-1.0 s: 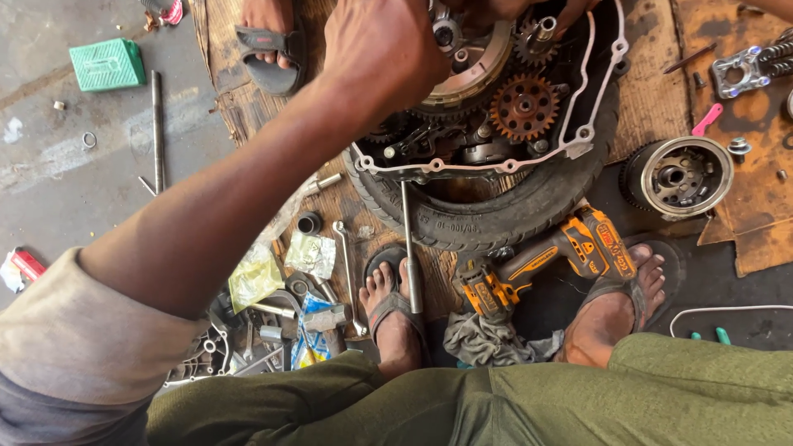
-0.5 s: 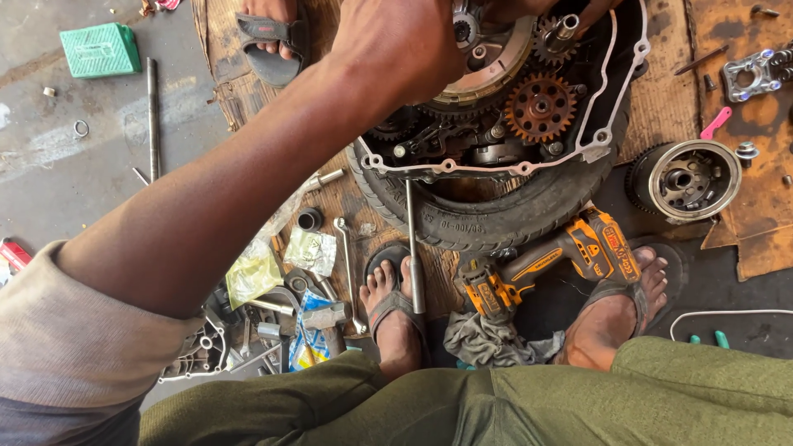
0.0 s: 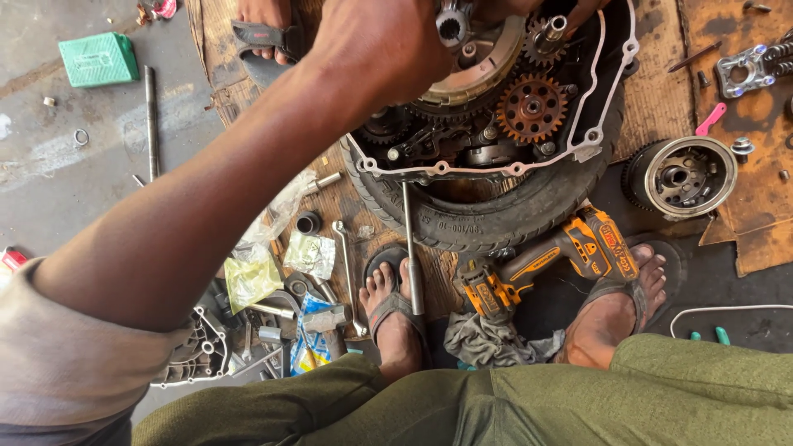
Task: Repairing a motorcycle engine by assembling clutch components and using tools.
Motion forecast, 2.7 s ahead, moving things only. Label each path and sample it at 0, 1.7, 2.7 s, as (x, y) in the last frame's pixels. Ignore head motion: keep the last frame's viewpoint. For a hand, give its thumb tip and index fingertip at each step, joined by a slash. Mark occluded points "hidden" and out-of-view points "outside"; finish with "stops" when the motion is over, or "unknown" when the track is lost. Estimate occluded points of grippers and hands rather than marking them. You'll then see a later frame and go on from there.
round metal clutch hub assembly: (456, 37) (442, 57) (442, 57)
left hand: (435, 52)/(429, 19) (419, 67)/(400, 16) (416, 72)/(402, 34)

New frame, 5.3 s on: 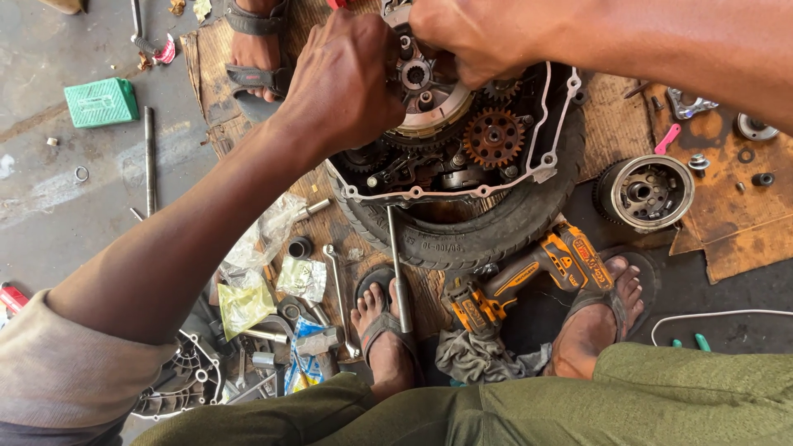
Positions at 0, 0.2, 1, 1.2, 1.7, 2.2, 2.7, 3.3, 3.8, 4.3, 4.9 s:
left hand: (387, 94)/(380, 52) (382, 92)/(374, 64) (412, 98)/(379, 64) (409, 99)/(379, 80) (423, 96)/(379, 74) (405, 90)/(374, 61) (407, 95)/(371, 61) (399, 97)/(375, 69) (416, 97)/(386, 66) (419, 103)/(389, 67) (399, 106)/(380, 74)
right hand: (455, 66)/(452, 43) (459, 58)/(448, 41) (462, 43)/(441, 35) (460, 46)/(442, 39) (495, 56)/(451, 41) (443, 23)/(444, 11) (449, 43)/(445, 31) (441, 41)/(451, 32) (440, 37)/(455, 28) (451, 41)/(465, 33) (439, 49)/(434, 36)

